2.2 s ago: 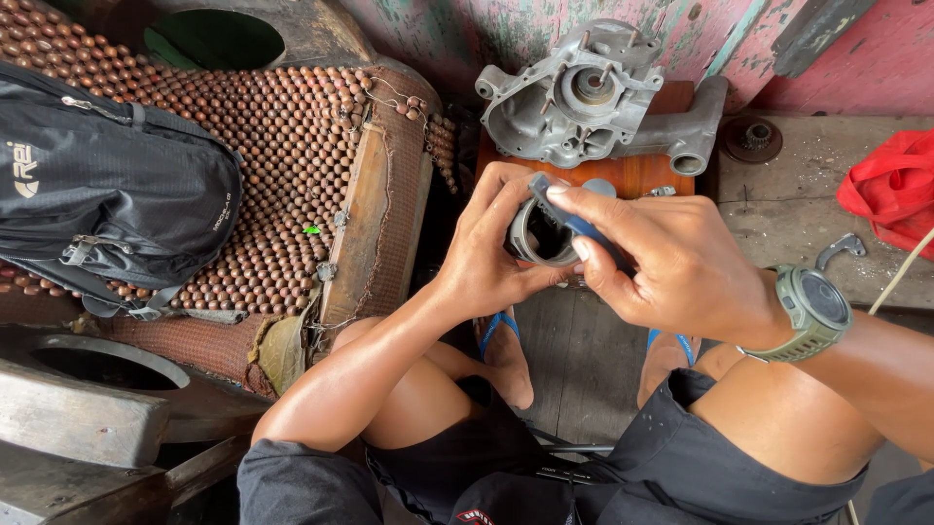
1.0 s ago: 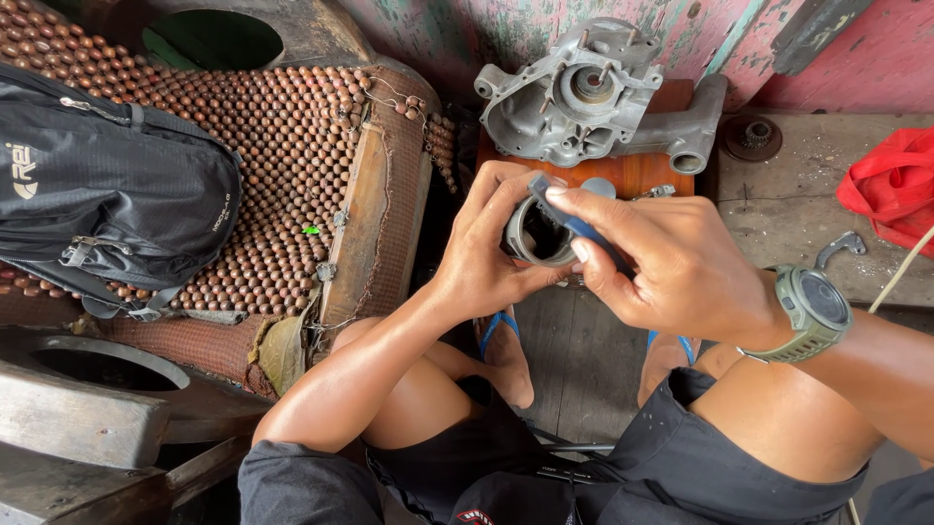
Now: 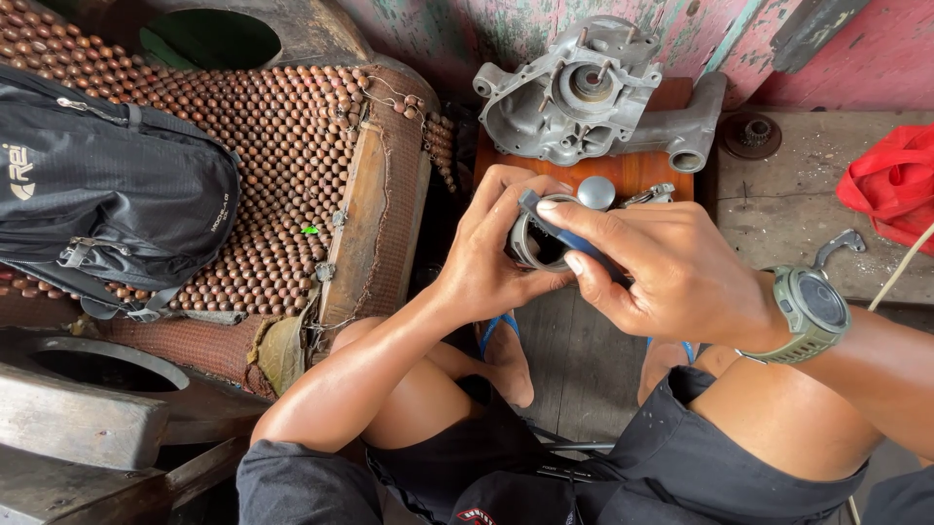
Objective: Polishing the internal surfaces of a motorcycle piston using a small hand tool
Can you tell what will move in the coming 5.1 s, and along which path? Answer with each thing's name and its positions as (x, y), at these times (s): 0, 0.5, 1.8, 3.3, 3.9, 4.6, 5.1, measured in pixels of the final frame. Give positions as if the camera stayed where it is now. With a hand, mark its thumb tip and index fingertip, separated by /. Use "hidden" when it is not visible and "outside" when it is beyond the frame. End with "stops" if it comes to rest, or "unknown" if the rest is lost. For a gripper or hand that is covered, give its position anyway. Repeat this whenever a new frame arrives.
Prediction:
small blue-handled hand tool: (575, 242) (579, 233) (584, 226) (580, 228) (579, 232) (579, 232) (575, 247)
right hand: (575, 254)/(552, 211) (582, 242)/(560, 199) (586, 236)/(566, 189) (586, 239)/(562, 193) (584, 243)/(562, 196) (582, 244)/(561, 197) (576, 260)/(553, 214)

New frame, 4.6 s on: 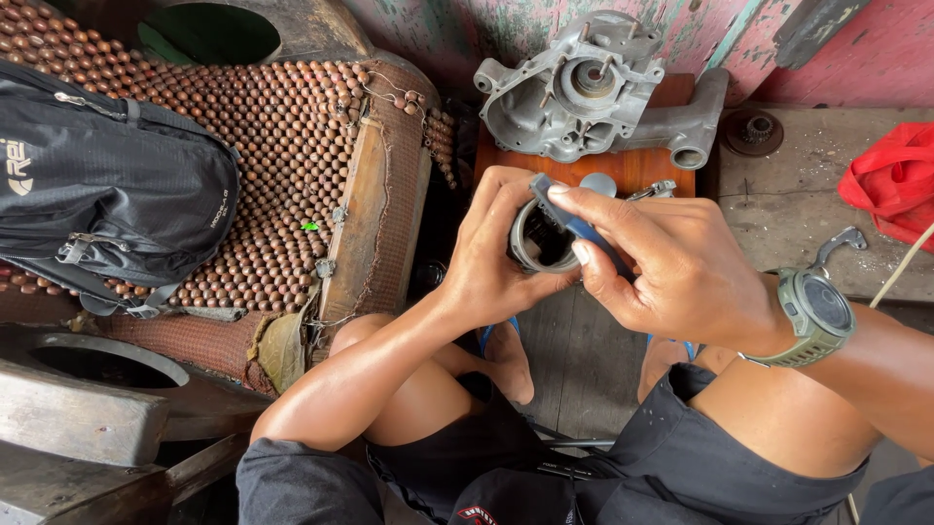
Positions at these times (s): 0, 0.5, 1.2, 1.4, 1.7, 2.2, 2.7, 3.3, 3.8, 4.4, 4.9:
small blue-handled hand tool: (582, 229) (578, 243) (576, 246) (579, 233) (585, 227) (588, 219) (607, 208) (618, 203) (612, 215) (619, 203) (608, 223)
right hand: (585, 240)/(565, 193) (579, 257)/(557, 211) (580, 258)/(552, 216) (589, 241)/(555, 207) (592, 239)/(567, 200) (603, 217)/(570, 199) (605, 223)/(570, 200) (606, 218)/(569, 203) (593, 233)/(555, 219) (603, 214)/(561, 204) (593, 240)/(558, 225)

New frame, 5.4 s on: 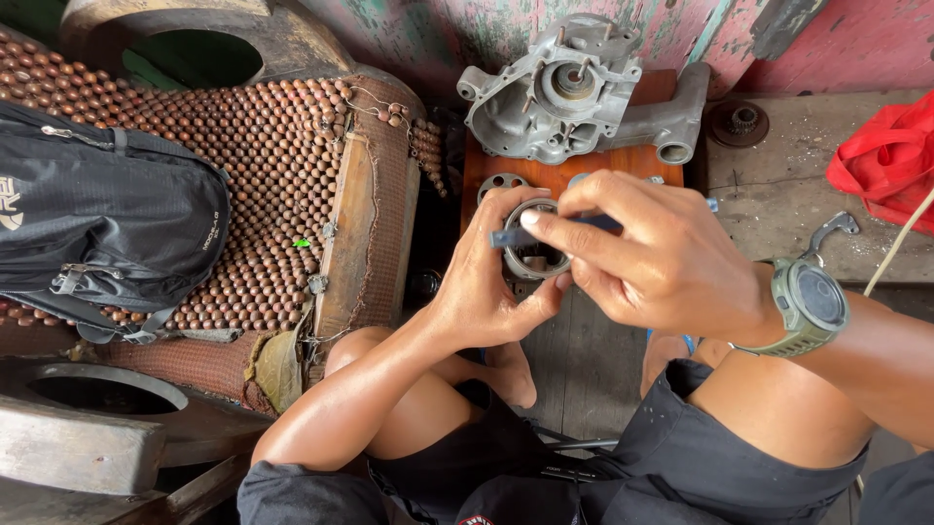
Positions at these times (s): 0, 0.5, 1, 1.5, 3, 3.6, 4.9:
grey metal piston: (536, 251) (536, 250) (543, 244) (555, 228) (567, 243) stops
small blue-handled hand tool: (595, 223) (601, 216) (592, 228) (600, 203) (608, 211) (596, 210) (601, 197)
left hand: (567, 277)/(541, 199) (571, 275)/(544, 196) (570, 278)/(553, 192) (584, 271)/(565, 185) (601, 284)/(582, 215) stops
right hand: (577, 235)/(536, 223) (565, 227)/(540, 218) (563, 233)/(555, 220) (576, 214)/(567, 199) (581, 232)/(571, 220) (579, 222)/(565, 206) (579, 205)/(566, 190)

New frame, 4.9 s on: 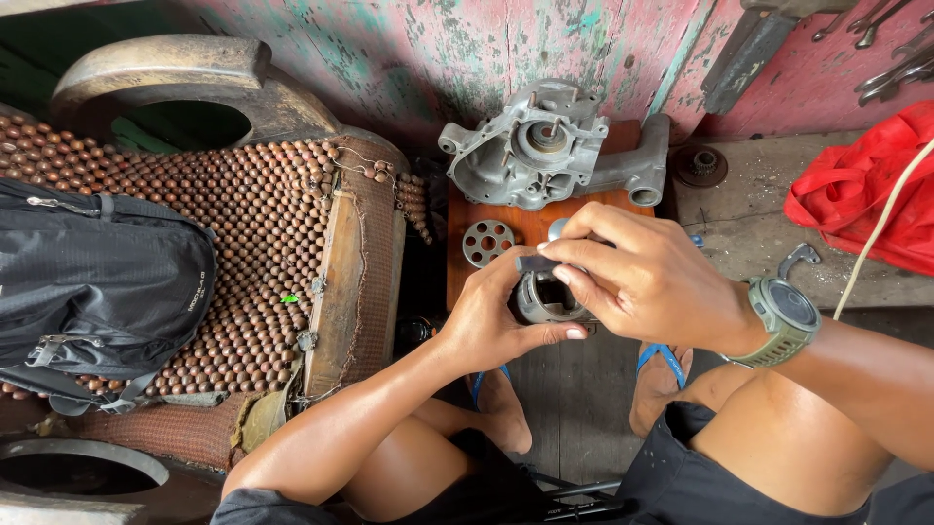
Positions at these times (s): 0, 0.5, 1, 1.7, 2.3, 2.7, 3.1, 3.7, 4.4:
grey metal piston: (549, 295) (546, 300) (547, 299) (548, 301) (550, 294) (550, 293) (544, 290) (540, 287) (533, 275)
small blue-handled hand tool: (581, 258) (575, 271) (578, 268) (579, 274) (587, 259) (589, 259) (589, 260) (589, 260) (602, 249)
left hand: (580, 336)/(559, 266) (581, 341)/(561, 271) (583, 343)/(562, 276) (582, 344)/(563, 276) (583, 343)/(562, 273) (582, 342)/(563, 273) (580, 336)/(556, 267) (575, 334)/(550, 259) (564, 321)/(538, 240)
right hand: (560, 266)/(547, 252) (557, 279)/(539, 259) (563, 274)/(548, 260) (562, 277)/(548, 265) (575, 262)/(565, 248) stops

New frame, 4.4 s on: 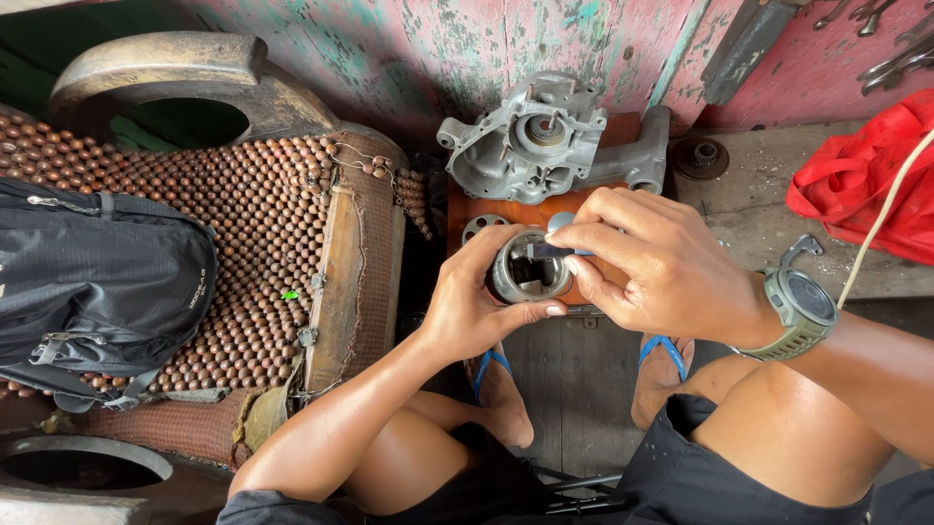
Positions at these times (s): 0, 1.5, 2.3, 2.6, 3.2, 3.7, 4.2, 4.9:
small blue-handled hand tool: (598, 241) (614, 230) stops
left hand: (561, 314)/(535, 233) (561, 317)/(537, 236) (560, 317)/(536, 237) (562, 320)/(542, 241) (566, 330)/(546, 247) (563, 326)/(545, 249) (560, 318)/(540, 241) (556, 310)/(536, 235)

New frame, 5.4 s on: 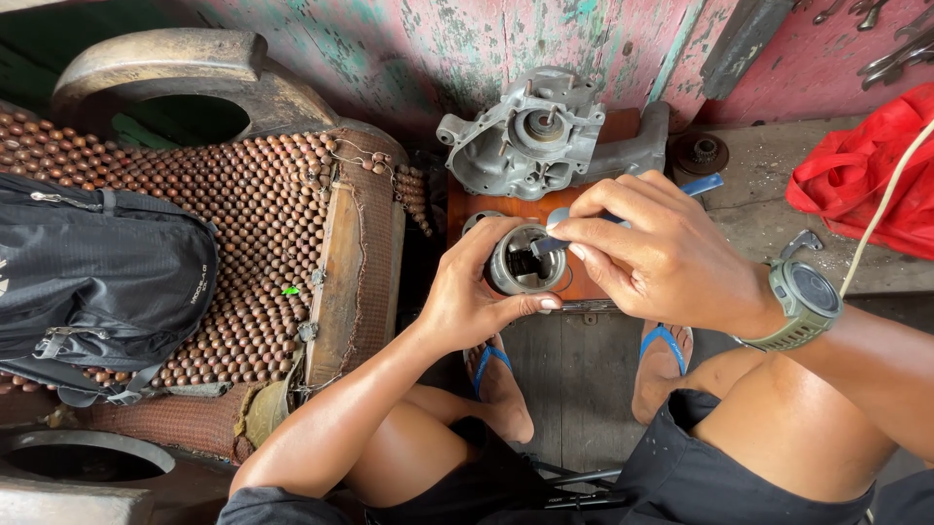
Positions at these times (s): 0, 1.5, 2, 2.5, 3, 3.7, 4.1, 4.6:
grey metal piston: (527, 261) (512, 260) (510, 266) (503, 261) (501, 260) (502, 264) (502, 247) (496, 234)
small blue-handled hand tool: (613, 220) (617, 218) (602, 232) (592, 235) (574, 255) (573, 260) (567, 246) (583, 251)
left hand: (556, 308)/(534, 226) (533, 274)/(513, 216) (532, 279)/(519, 223) (522, 276)/(515, 233) (526, 273)/(515, 230) (528, 285)/(514, 233) (456, 222)/(515, 220) (482, 236)/(500, 211)
right hand: (574, 241)/(556, 233) (603, 215)/(591, 206) (596, 234)/(578, 216) (603, 236)/(580, 210) (595, 254)/(586, 246) (595, 257)/(585, 251) (587, 245)/(573, 241) (574, 256)/(565, 254)

